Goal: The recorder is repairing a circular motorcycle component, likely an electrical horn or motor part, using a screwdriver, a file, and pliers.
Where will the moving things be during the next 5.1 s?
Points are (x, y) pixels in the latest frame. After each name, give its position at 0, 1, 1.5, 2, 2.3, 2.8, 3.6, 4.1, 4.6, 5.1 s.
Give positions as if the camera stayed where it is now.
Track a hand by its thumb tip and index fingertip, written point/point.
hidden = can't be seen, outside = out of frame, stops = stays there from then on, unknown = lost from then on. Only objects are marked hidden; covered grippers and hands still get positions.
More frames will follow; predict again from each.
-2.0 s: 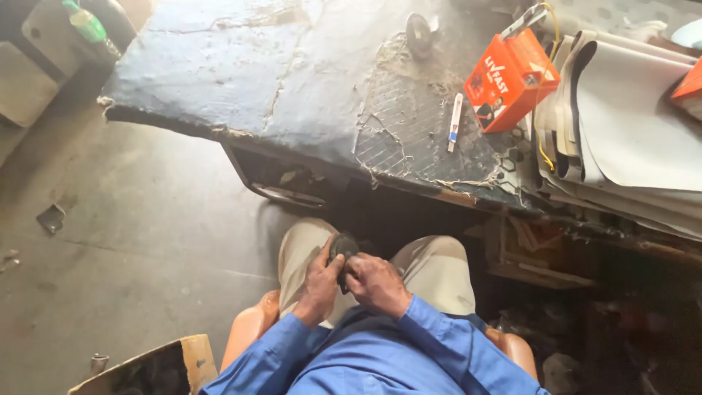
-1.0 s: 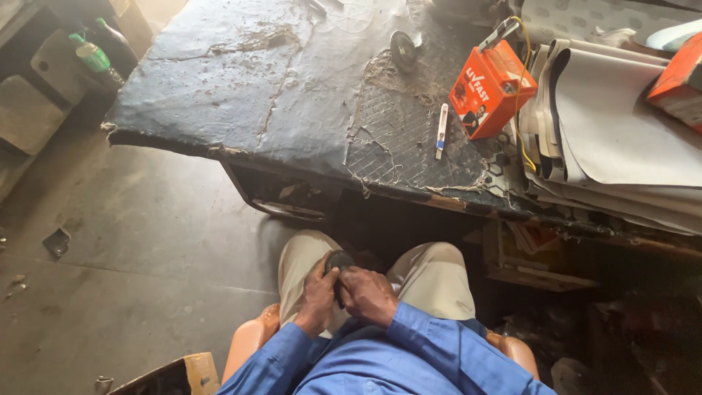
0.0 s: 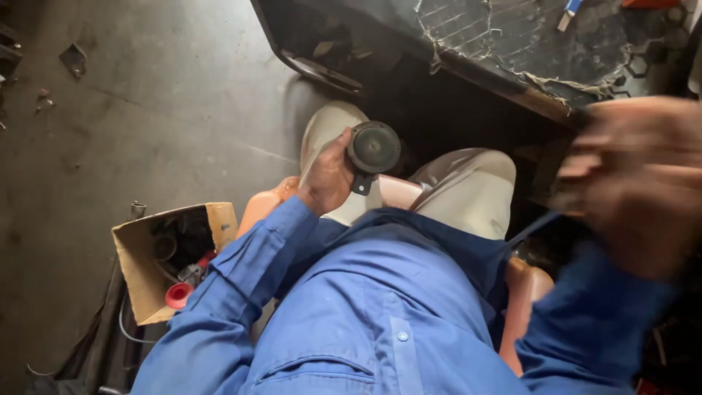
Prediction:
round black motorcycle horn: (374, 147) (384, 150) (382, 148) (383, 148) (381, 149) (382, 149) (379, 155) (379, 154) (381, 156) (381, 159)
long orange-handled screwdriver: (559, 211) (603, 222) (573, 212) (573, 213) (569, 213) (567, 211) (549, 213) (566, 211) (566, 208) (559, 204)
left hand: (347, 130)/(370, 129) (377, 169)/(382, 127) (375, 169)/(381, 124) (375, 169)/(381, 123) (374, 169)/(381, 124) (375, 170)/(381, 126) (375, 166)/(379, 130) (374, 174)/(381, 131) stops
right hand: (650, 136)/(645, 133) (685, 256)/(659, 223) (623, 251)/(649, 227) (615, 243)/(645, 221) (620, 237)/(652, 215) (616, 233)/(643, 218) (599, 235)/(627, 215) (624, 235)/(625, 217) (623, 232)/(621, 220) (616, 222)/(617, 210)

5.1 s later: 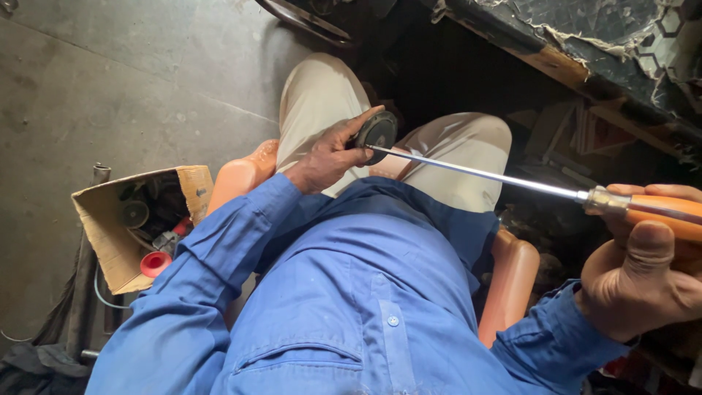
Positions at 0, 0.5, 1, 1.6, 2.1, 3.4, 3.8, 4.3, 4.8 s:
round black motorcycle horn: (378, 135) (376, 136) (370, 133) (368, 130) (365, 130) (360, 129) (361, 128) (364, 130) (372, 133)
long orange-handled screwdriver: (578, 196) (565, 205) (550, 193) (543, 179) (543, 176) (537, 178) (536, 181) (537, 188) (549, 189)
left hand: (369, 156)/(381, 108) (366, 158)/(378, 109) (363, 154)/(374, 107) (364, 151)/(369, 104) (362, 148)/(367, 104) (359, 144)/(360, 101) (359, 146)/(361, 102) (359, 148)/(364, 103) (357, 140)/(378, 115)
right hand: (644, 221)/(643, 205) (623, 232)/(634, 213) (590, 213)/(671, 204) (591, 197)/(666, 180) (600, 206)/(667, 171) (586, 198)/(675, 164) (589, 206)/(673, 165) (593, 207)/(660, 183) (597, 210)/(674, 189)

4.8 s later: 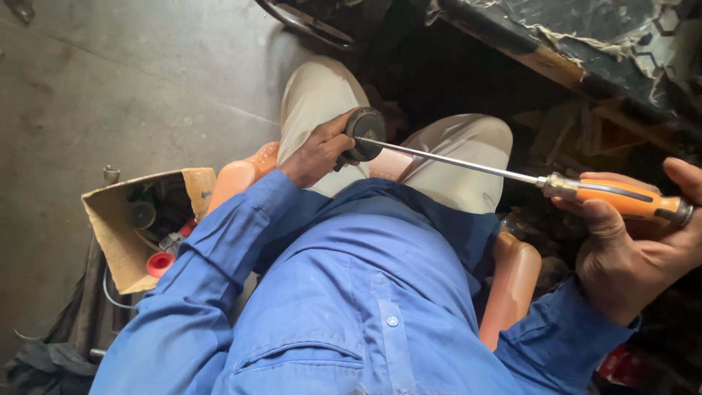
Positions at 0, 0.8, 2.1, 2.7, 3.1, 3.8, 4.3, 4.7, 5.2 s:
round black motorcycle horn: (364, 134) (375, 140) (371, 142) (372, 143) (373, 142) (376, 153) (358, 159) (361, 165) (358, 158)
long orange-handled screwdriver: (540, 181) (579, 175) (564, 167) (561, 166) (572, 162) (603, 225) hidden hidden hidden
left hand: (350, 142)/(370, 116) (359, 144)/(380, 125) (360, 144)/(379, 121) (360, 143)/(378, 123) (361, 144)/(381, 125) (358, 151)/(383, 132) (349, 157)/(377, 131) (354, 161)/(384, 136) (349, 166)/(382, 142)
right hand: (588, 200)/(667, 175) (635, 184)/(684, 180) (623, 176)/(687, 156) (637, 182)/(670, 172) (637, 181)/outside (652, 174)/(615, 177) (357, 157)/(355, 144) (357, 159)/(354, 153) (358, 158)/(357, 151)

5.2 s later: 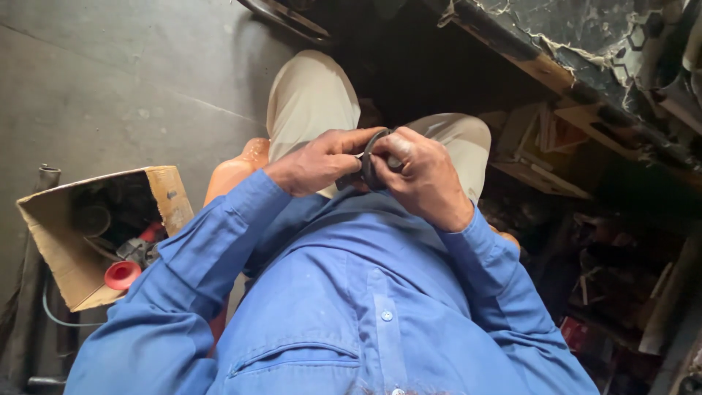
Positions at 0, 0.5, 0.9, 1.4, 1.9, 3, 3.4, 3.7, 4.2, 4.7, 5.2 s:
round black motorcycle horn: (373, 161) (367, 153) (369, 151) (371, 149) stops
long orange-handled screwdriver: hidden hidden hidden hidden hidden (579, 233) (608, 218) (581, 213) (583, 212) (575, 214) (580, 216)
left hand: (361, 168)/(397, 147) (359, 158)/(392, 137) (358, 160)/(390, 132) (362, 164)/(392, 133) (366, 163)/(391, 145) (360, 145)/(382, 121) (359, 145)/(384, 124) (358, 145)/(383, 122) (357, 145)/(382, 123) stops
right hand: (374, 161)/(374, 154) (367, 157)/(371, 149) (365, 155)/(373, 154) (367, 152)/(373, 148) (373, 152)/(372, 143) (595, 238)/(684, 187) (670, 236)/(672, 203) (669, 234)/(687, 203) (639, 241)/outside (630, 240)/(660, 224) (639, 242)/(668, 216)

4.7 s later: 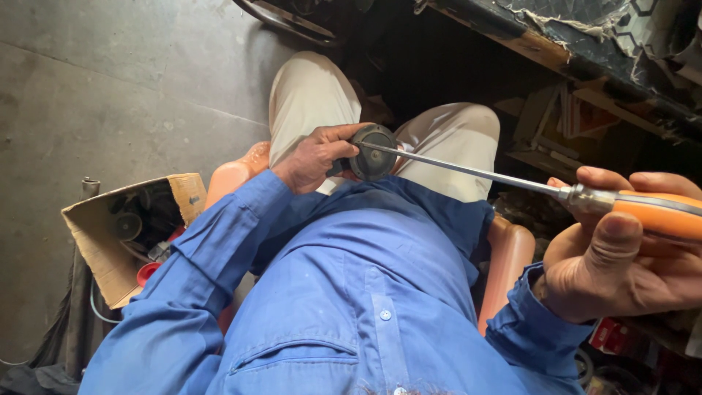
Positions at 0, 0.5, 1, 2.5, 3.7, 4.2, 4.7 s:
round black motorcycle horn: (373, 151) (371, 154) (367, 150) (356, 137) (353, 124) stops
long orange-handled screwdriver: (560, 194) (557, 193) (540, 192) (526, 183) stops
left hand: (353, 150)/(376, 130) (354, 155)/(380, 133) (354, 153)/(373, 129) (348, 145)/(362, 118) (344, 133)/(350, 101) stops
right hand: (615, 214)/(651, 197) (612, 211)/(648, 184) (582, 209)/(614, 197) (571, 222)/(669, 190) (571, 221)/(660, 186) (582, 232)/(661, 190) (566, 230)/(663, 192)

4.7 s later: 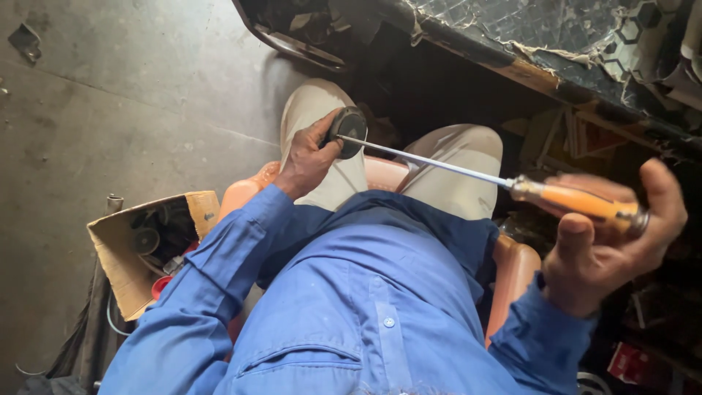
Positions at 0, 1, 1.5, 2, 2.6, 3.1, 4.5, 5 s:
right hand: (552, 227)/(647, 186) (564, 226)/(637, 183) (560, 225)/(632, 192) (578, 210)/(650, 182) (572, 220)/(636, 194) (572, 226)/(619, 181) (566, 223)/(604, 204) (569, 212)/(613, 195)

